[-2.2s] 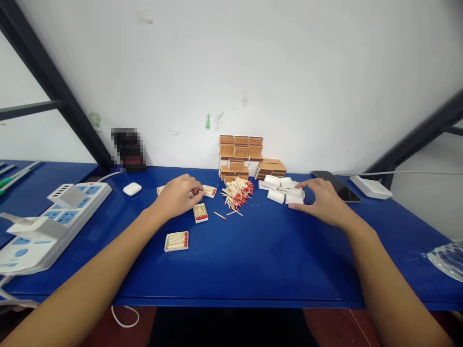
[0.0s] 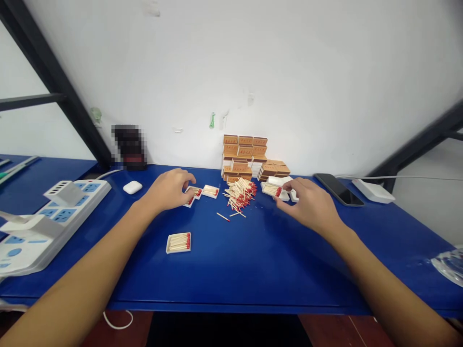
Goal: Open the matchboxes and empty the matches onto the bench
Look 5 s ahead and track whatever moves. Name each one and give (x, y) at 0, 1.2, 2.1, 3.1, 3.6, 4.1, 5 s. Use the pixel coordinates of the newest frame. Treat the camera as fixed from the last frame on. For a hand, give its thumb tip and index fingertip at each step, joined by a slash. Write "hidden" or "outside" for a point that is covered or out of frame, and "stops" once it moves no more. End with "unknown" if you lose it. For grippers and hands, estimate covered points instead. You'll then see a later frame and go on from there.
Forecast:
white matchbox tray: (271, 190) (273, 176) (282, 191) (283, 195) (283, 195) hidden hidden
white matchbox tray: (211, 191) (211, 191) (211, 191) (232, 194) (233, 187) (265, 177) hidden
white matchbox tray: (194, 192) (194, 194) (196, 192) (196, 192) (197, 190) (196, 191) (222, 201)
left hand: (190, 190)/(194, 186) (191, 187)/(193, 185) (204, 194)/(205, 181) (215, 194)/(217, 180) (207, 194)/(203, 187) (203, 194)/(197, 186) (225, 207)/(221, 196)
right hand: (278, 196)/(283, 193) (281, 184)/(282, 184) (283, 189)/(285, 190) (238, 201)/(236, 193) (242, 197)/(232, 193) (270, 185)/(270, 174) (262, 198)/(260, 187)

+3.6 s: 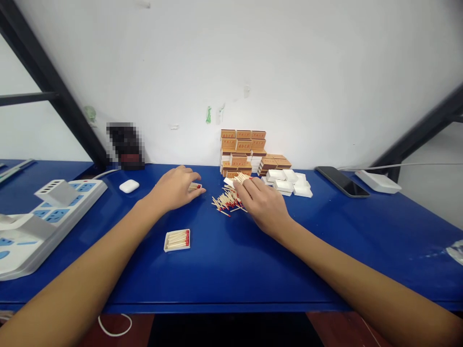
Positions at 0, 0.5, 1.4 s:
white matchbox tray: (232, 182) (265, 171) hidden
white matchbox tray: (195, 186) (194, 187) (221, 195)
left hand: (205, 190)/(201, 184) (201, 191)/(195, 183) (224, 202)/(220, 191)
right hand: (242, 191)/(231, 188) (270, 178)/(270, 167) (262, 191)/(260, 181)

